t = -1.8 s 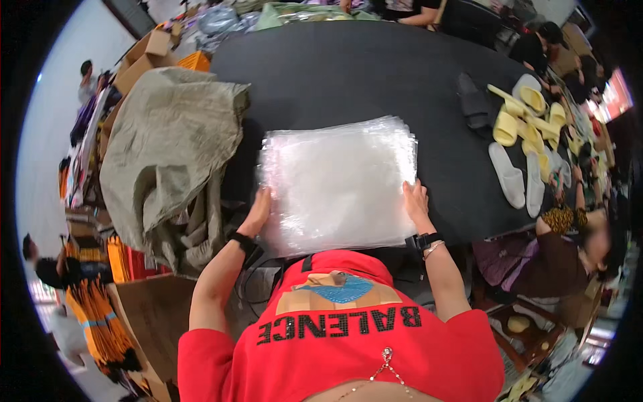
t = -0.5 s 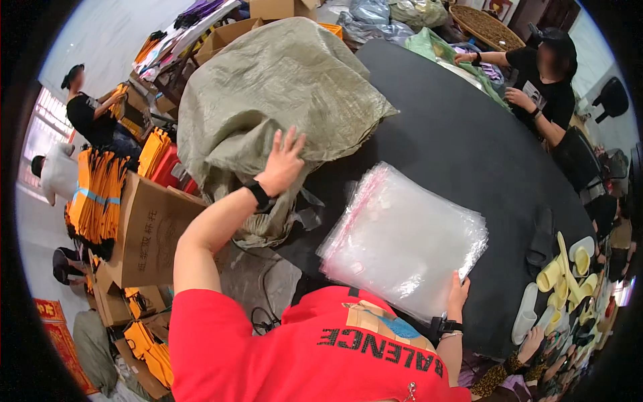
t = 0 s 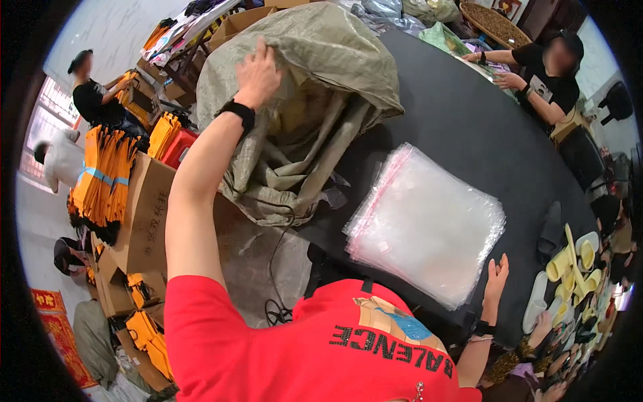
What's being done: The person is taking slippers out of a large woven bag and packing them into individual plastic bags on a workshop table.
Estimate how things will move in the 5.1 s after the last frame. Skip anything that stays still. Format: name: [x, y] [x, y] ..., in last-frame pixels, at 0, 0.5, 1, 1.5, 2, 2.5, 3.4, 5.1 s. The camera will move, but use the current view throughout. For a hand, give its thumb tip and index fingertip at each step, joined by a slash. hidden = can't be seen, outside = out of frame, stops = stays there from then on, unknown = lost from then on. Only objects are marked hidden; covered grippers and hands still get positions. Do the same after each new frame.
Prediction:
large green woven sack: [296, 111] [289, 99] [282, 85] [278, 70] [285, 74] [289, 75] [303, 56] [292, 83]
pair of white slippers: hidden hidden hidden hidden [305, 72] hidden hidden [289, 113]
clear plastic bag: hidden hidden hidden hidden [311, 84] hidden hidden [288, 120]
left hand: [275, 71]/[268, 49] [256, 83]/[260, 66] [208, 15]/[210, 7] [288, 79]/[297, 78] [326, 58]/[336, 58] [256, 71]/[262, 66] [258, 41]/[270, 42] [289, 108]/[281, 89]
right hand: [493, 262]/[505, 254] [416, 226]/[428, 214] [320, 150]/[335, 138] [327, 114]/[348, 97] [343, 108]/[356, 95] [329, 105]/[334, 106] [328, 103]/[334, 103] [285, 167]/[284, 160]

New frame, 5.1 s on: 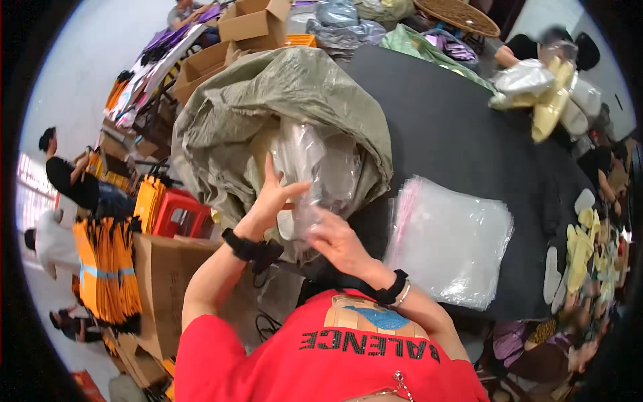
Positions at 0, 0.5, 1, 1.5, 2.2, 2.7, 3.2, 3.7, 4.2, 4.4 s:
pair of white slippers: [301, 181] [414, 249] [461, 246] [446, 240] [451, 242] [455, 240] [446, 243] [366, 224] [488, 235] [465, 256]
clear plastic bag: [304, 191] [403, 268] [456, 250] [441, 241] [443, 247] [442, 243] [440, 247] [441, 246] [447, 257] [441, 249]
left hand: [300, 177]/[279, 150] [381, 296]/[374, 227] [431, 196]/[433, 177] [398, 230]/[384, 218] [431, 257]/[442, 240] [452, 242]/[456, 237] [441, 245]/[448, 237] [354, 228]/[354, 219] [475, 224]/[474, 215] [462, 251]/[465, 243]
right hand: [314, 241]/[311, 233] [451, 305]/[453, 282] [482, 274]/[489, 263] [478, 268]/[484, 259] [479, 272]/[477, 266] [475, 268]/[475, 263] [481, 268]/[477, 269] [492, 275]/[488, 274] [477, 281]/[475, 275] [475, 281]/[472, 276]

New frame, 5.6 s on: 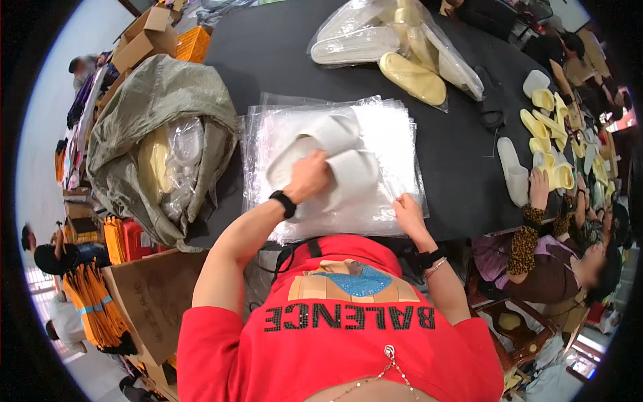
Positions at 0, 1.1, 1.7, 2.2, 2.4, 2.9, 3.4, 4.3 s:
pair of white slippers: [327, 163] [293, 126] [388, 165] [519, 113] [537, 113] [522, 113] stops
pair of white slippers: [185, 149] [185, 149] [185, 149] [185, 149] [185, 149] [185, 149] [184, 150] [172, 163]
clear plastic bag: [185, 154] [185, 154] [185, 154] [185, 154] [185, 154] [185, 154] [181, 152] [164, 163]
left hand: [319, 166]/[319, 159] [280, 133]/[280, 126] [356, 172]/[370, 161] [315, 164]/[318, 155] [317, 175]/[319, 167] [297, 183]/[299, 174] [211, 160]/[206, 153] [137, 101]/[143, 120]
right hand: [395, 202]/[396, 203] [361, 225]/[362, 198] [406, 184]/[407, 160] [523, 136]/[534, 133] [513, 129]/[533, 130] [385, 187]/[393, 164] [368, 217]/[367, 189] [365, 211]/[366, 185]

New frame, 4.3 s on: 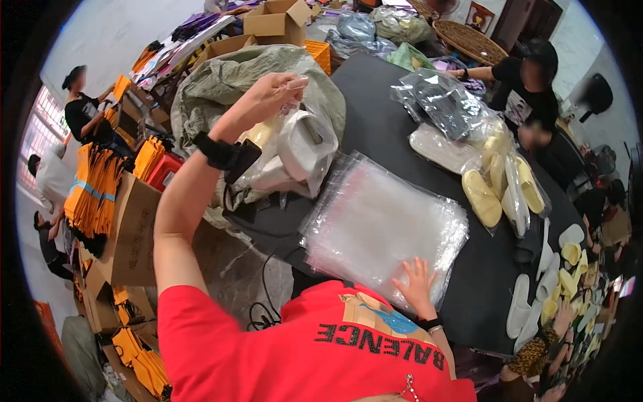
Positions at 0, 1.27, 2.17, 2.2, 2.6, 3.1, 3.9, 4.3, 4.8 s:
pair of white slippers: [296, 151] [361, 223] [396, 234] [395, 233] [374, 222] [315, 180] [398, 208] [395, 228] [319, 188]
clear plastic bag: [291, 146] [349, 222] [378, 231] [379, 230] [379, 234] [386, 238] [380, 243] [383, 242] [388, 240]
left hand: [305, 81]/[297, 100] [313, 198]/[316, 199] [389, 241]/[395, 231] [388, 240]/[393, 232] [360, 223]/[371, 217] [303, 172]/[306, 166] [386, 208]/[390, 203] [384, 225]/[387, 220] [303, 185]/[310, 175]
right hand: [393, 282]/[406, 262] [405, 252]/[408, 248] [424, 272]/[427, 268] [425, 273]/[427, 268] [426, 285]/[428, 280] [436, 290]/[435, 289] [417, 293]/[422, 282] [412, 291]/[425, 279] [415, 294]/[427, 282]

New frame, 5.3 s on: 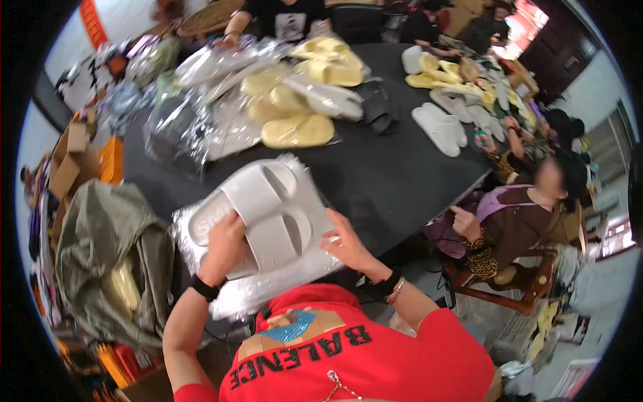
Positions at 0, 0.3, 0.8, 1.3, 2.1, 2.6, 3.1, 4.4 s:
pair of white slippers: [253, 216] [309, 214] [390, 96] [412, 111] stops
pair of yellow slippers: [124, 286] [124, 286] [124, 286] [124, 286] [122, 283] [98, 285] [211, 259] [262, 245]
clear plastic bag: [124, 286] [124, 286] [124, 286] [124, 286] [126, 284] [104, 290] [198, 267] [252, 252]
left hand: [241, 234]/[247, 220] [292, 224]/[297, 210] [225, 237]/[227, 231] [218, 251]/[220, 245] [153, 289]/[134, 284] [78, 282]/[79, 285] [135, 237]/[143, 238] [245, 268]/[249, 249]
right hand: [323, 247]/[328, 214] [338, 223]/[338, 209] [394, 135]/[403, 126] [294, 266]/[283, 241] [300, 265]/[288, 241] [300, 266]/[288, 241] [277, 225]/[273, 201] [326, 242]/[321, 239]

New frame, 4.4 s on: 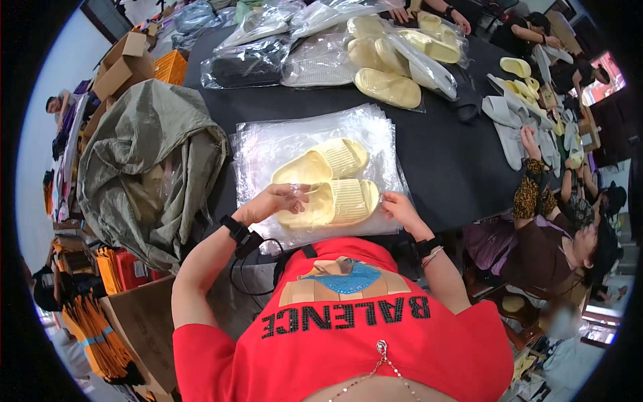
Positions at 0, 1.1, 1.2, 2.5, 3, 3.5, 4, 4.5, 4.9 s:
pair of yellow slippers: [323, 184] [302, 186] [302, 186] [332, 166] [255, 185] [292, 121] [272, 133] [295, 183] [330, 159]
clear plastic bag: [311, 188] [315, 184] [315, 183] [319, 179] [321, 179] [326, 181] [327, 178] [319, 179] [322, 179]
left hand: [297, 203]/[306, 184] [296, 193]/[302, 182] [296, 193]/[302, 182] [326, 177]/[330, 166] [247, 197]/[249, 188] [284, 135]/[279, 121] [267, 133]/[266, 127] [287, 193]/[290, 184] [322, 172]/[325, 160]
right hand: [383, 202]/[377, 198] [378, 153]/[382, 150] [372, 146]/[377, 143] [398, 186]/[395, 193] [393, 185]/[400, 196] [391, 189]/[390, 193] [395, 198]/[395, 199] [388, 206]/[386, 202] [382, 218]/[381, 212]

